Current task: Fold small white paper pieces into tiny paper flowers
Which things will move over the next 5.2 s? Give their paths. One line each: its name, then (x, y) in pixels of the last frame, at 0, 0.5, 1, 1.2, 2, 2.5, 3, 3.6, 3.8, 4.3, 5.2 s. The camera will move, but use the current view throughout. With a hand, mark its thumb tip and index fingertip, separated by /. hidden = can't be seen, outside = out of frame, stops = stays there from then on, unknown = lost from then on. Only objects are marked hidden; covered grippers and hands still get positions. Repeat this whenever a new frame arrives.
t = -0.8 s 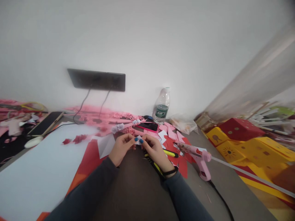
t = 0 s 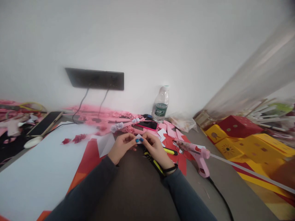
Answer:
left hand: (140, 139)/(136, 142) (143, 142)/(137, 145) (142, 142)/(138, 144) (141, 141)/(137, 144) (139, 138)/(141, 137) (139, 141)/(140, 137) (137, 139)/(139, 138) (139, 139)/(138, 139) (137, 137)/(138, 135) (137, 138)/(140, 135) (137, 139)/(138, 138)

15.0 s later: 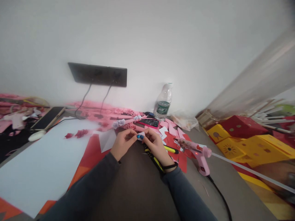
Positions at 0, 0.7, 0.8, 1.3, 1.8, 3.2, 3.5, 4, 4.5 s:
small folded white paper: (141, 135) (139, 135) (139, 136) (140, 134) (140, 132) (135, 138) (135, 138) (135, 139) (138, 135)
left hand: (139, 136)/(137, 137) (138, 134)/(135, 138) (138, 134)/(135, 139) (138, 133)/(137, 135) (140, 136)/(137, 135) (137, 134)/(138, 133) (138, 134)/(137, 132) (139, 134)/(137, 134) (139, 135)/(138, 131)
right hand: (140, 135)/(141, 137) (140, 135)/(141, 137) (140, 135)/(140, 138) (144, 132)/(142, 136) (144, 132)/(144, 134) (140, 137)/(138, 140) (140, 138)/(137, 140) (139, 140)/(136, 141) (141, 137)/(140, 139)

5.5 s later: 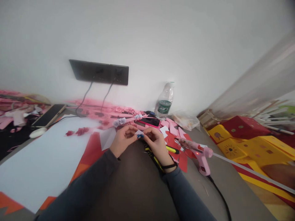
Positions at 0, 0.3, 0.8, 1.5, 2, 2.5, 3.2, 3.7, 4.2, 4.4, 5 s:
small folded white paper: (140, 133) (139, 133) (142, 141) (142, 140) (142, 136) (141, 136) (140, 136) (141, 136) (142, 135) stops
left hand: (141, 136)/(138, 132) (141, 134)/(138, 131) (143, 142)/(133, 135) (143, 141)/(135, 136) (141, 134)/(140, 130) (139, 136)/(136, 129) (139, 135)/(136, 129) (138, 135)/(137, 131) (138, 135)/(137, 131) (138, 133)/(137, 131) (142, 135)/(139, 132)
right hand: (141, 134)/(143, 134) (143, 134)/(142, 135) (145, 142)/(144, 141) (144, 139)/(144, 140) (143, 136)/(143, 130) (141, 136)/(139, 131) (141, 136)/(140, 132) (142, 136)/(141, 131) (142, 136)/(145, 135) (143, 135)/(146, 134) (145, 133)/(144, 130)

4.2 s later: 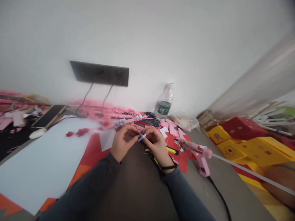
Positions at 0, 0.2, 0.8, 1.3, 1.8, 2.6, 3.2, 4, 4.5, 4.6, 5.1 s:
left hand: (138, 135)/(137, 132) (138, 134)/(137, 131) (141, 136)/(139, 133) (142, 136)/(136, 137) (145, 140)/(144, 141) (146, 138)/(146, 137) (143, 135)/(144, 139) (138, 131)/(139, 138) (141, 135)/(140, 145) (141, 135)/(141, 145) (143, 136)/(141, 140)
right hand: (142, 137)/(145, 136) (143, 136)/(146, 135) (145, 133)/(144, 131) (141, 135)/(141, 134) (142, 134)/(142, 133) (144, 135)/(143, 130) (143, 136)/(140, 137) (144, 135)/(138, 139) (140, 137)/(141, 141) (138, 138)/(143, 143) (143, 135)/(146, 143)

